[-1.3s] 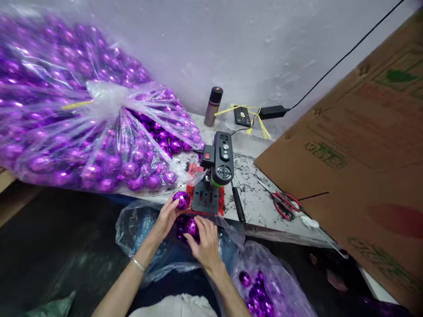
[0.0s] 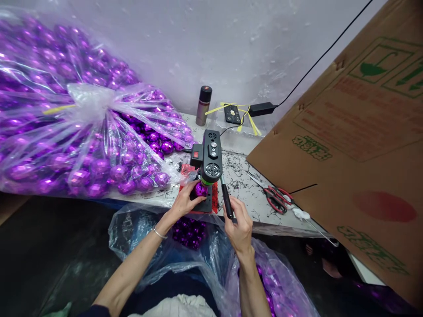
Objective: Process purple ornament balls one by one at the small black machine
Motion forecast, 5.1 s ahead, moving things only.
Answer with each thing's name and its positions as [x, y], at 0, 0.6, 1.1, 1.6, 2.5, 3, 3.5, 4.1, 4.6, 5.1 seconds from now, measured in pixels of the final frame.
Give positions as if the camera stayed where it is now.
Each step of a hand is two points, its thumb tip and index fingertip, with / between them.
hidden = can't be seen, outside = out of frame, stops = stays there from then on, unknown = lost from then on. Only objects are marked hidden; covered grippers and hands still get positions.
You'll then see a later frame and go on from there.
black press lever handle: [227, 203] [229, 203] [222, 212] [220, 213] [221, 216] [222, 214] [222, 213] [230, 208] [228, 211] [225, 213]
purple ornament ball: [201, 189] [203, 191] [203, 192] [203, 192] [203, 190] [198, 216] hidden hidden hidden hidden
purple ornament ball: hidden hidden hidden hidden hidden hidden [172, 144] [193, 187] [201, 191] [203, 192]
left hand: [205, 197]/[201, 181] [205, 200]/[201, 183] [206, 199]/[202, 183] [205, 199]/[201, 184] [207, 198]/[203, 182] [172, 183]/[175, 171] [175, 151]/[170, 141] [199, 191]/[193, 178] [205, 198]/[202, 183] [207, 199]/[202, 183]
right hand: [227, 207]/[224, 199] [224, 211]/[236, 196] [220, 202]/[212, 209] [220, 208]/[212, 212] [221, 202]/[213, 210] [221, 201]/[212, 212] [220, 201]/[212, 213] [224, 193]/[216, 205] [223, 196]/[214, 207] [221, 201]/[212, 209]

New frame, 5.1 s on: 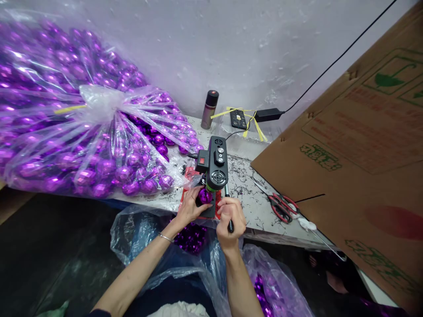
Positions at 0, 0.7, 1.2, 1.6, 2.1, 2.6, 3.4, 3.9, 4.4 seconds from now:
black press lever handle: [230, 221] [225, 222] [217, 221] [235, 217] [227, 222] [226, 221] [228, 222] [239, 215] [238, 217]
purple ornament ball: [206, 196] [206, 197] [205, 195] [200, 205] hidden hidden hidden hidden hidden
purple ornament ball: hidden hidden hidden hidden hidden [165, 144] [183, 193] [184, 194] [200, 193]
left hand: [210, 203]/[205, 187] [209, 203]/[205, 188] [210, 202]/[205, 188] [202, 213]/[202, 194] [168, 153]/[168, 147] [172, 148]/[166, 138] [187, 197]/[185, 184] [189, 197]/[183, 187] [203, 198]/[198, 184]
right hand: [226, 208]/[217, 216] [222, 214]/[213, 217] [219, 213]/[210, 217] [229, 202]/[220, 214] [225, 209]/[216, 217] [225, 209]/[215, 218] [225, 209]/[216, 217] [232, 198]/[222, 209] [232, 198]/[222, 210]

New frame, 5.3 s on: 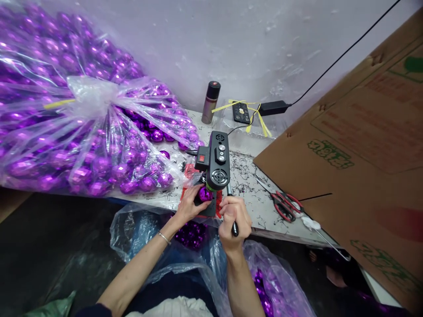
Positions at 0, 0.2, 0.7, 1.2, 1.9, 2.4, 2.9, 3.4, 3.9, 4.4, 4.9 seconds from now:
black press lever handle: [235, 225] [226, 225] [225, 225] [225, 224] [229, 223] [228, 224] [229, 223] [239, 219] [239, 220] [233, 223] [225, 224]
purple ornament ball: [206, 195] [205, 195] [206, 195] [206, 194] [194, 220] hidden hidden hidden hidden hidden hidden
purple ornament ball: [164, 157] [164, 157] [164, 157] [164, 157] [164, 157] [170, 154] [184, 187] [184, 189] [201, 191] [206, 194] [206, 195]
left hand: [209, 201]/[204, 186] [209, 201]/[204, 186] [209, 201]/[204, 186] [209, 201]/[205, 185] [178, 186]/[178, 173] [175, 162]/[171, 146] [185, 195]/[190, 189] [188, 191]/[185, 180] [203, 196]/[199, 184] [208, 199]/[203, 185] [209, 200]/[203, 185]

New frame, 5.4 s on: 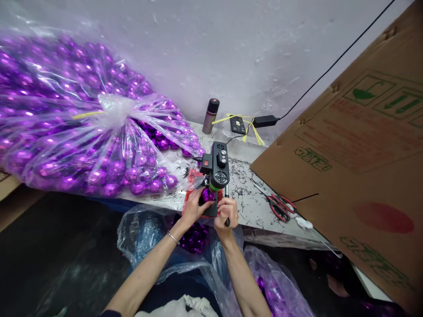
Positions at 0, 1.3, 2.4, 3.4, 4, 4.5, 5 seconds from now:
black press lever handle: [227, 217] [229, 217] [235, 213] [238, 210] [238, 211] [230, 216] [228, 217]
purple ornament ball: hidden hidden [186, 199] [204, 194] [208, 195] stops
left hand: [211, 201]/[206, 188] [189, 147]/[187, 153] [188, 205]/[186, 187] [208, 201]/[204, 187] [212, 202]/[208, 186] stops
right hand: [225, 208]/[217, 212] [226, 207]/[218, 214] [231, 199]/[223, 209] [233, 195]/[225, 205] [232, 197]/[224, 206] [228, 205]/[219, 211] [227, 208]/[218, 212]

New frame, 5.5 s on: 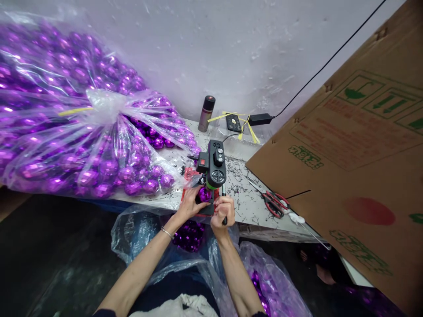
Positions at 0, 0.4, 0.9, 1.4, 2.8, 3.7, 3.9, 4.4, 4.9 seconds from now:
black press lever handle: [224, 217] [228, 215] [227, 215] [227, 216] [235, 210] [226, 216] [225, 216] [224, 216] [236, 209]
purple ornament ball: [205, 195] [205, 195] [204, 216] hidden hidden hidden hidden hidden hidden
purple ornament ball: hidden hidden hidden [193, 163] [203, 197] stops
left hand: [208, 202]/[204, 186] [209, 202]/[205, 186] [185, 183]/[190, 175] [198, 168]/[196, 164] [205, 204]/[202, 189] [207, 203]/[204, 187] [207, 203]/[204, 187] [207, 202]/[204, 186] [205, 206]/[201, 190]
right hand: [223, 208]/[215, 212] [227, 203]/[218, 211] [226, 204]/[217, 213] [225, 204]/[217, 213] [230, 195]/[222, 204] [223, 206]/[214, 211] [223, 208]/[214, 212] [224, 208]/[214, 213] [230, 197]/[222, 206]

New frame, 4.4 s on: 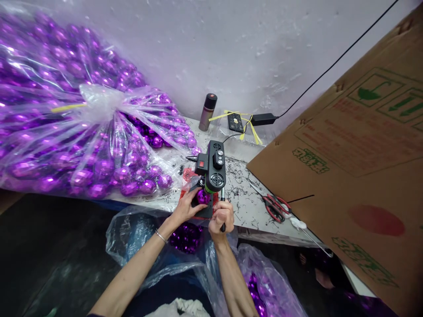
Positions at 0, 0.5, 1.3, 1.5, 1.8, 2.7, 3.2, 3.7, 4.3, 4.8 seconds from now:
black press lever handle: [223, 221] [235, 216] [226, 221] [225, 221] [232, 216] [235, 215] [233, 218] [228, 220] [223, 222] [217, 223]
purple ornament ball: hidden hidden hidden [191, 157] [184, 183] [199, 192] [201, 195] [203, 196] stops
right hand: [222, 213]/[212, 217] [229, 202]/[220, 212] [225, 209]/[215, 219] [224, 209]/[214, 219] [227, 201]/[219, 213] [228, 199]/[220, 211] [227, 202]/[219, 213] [225, 207]/[215, 215] [221, 213]/[212, 217] [218, 215]/[210, 218]

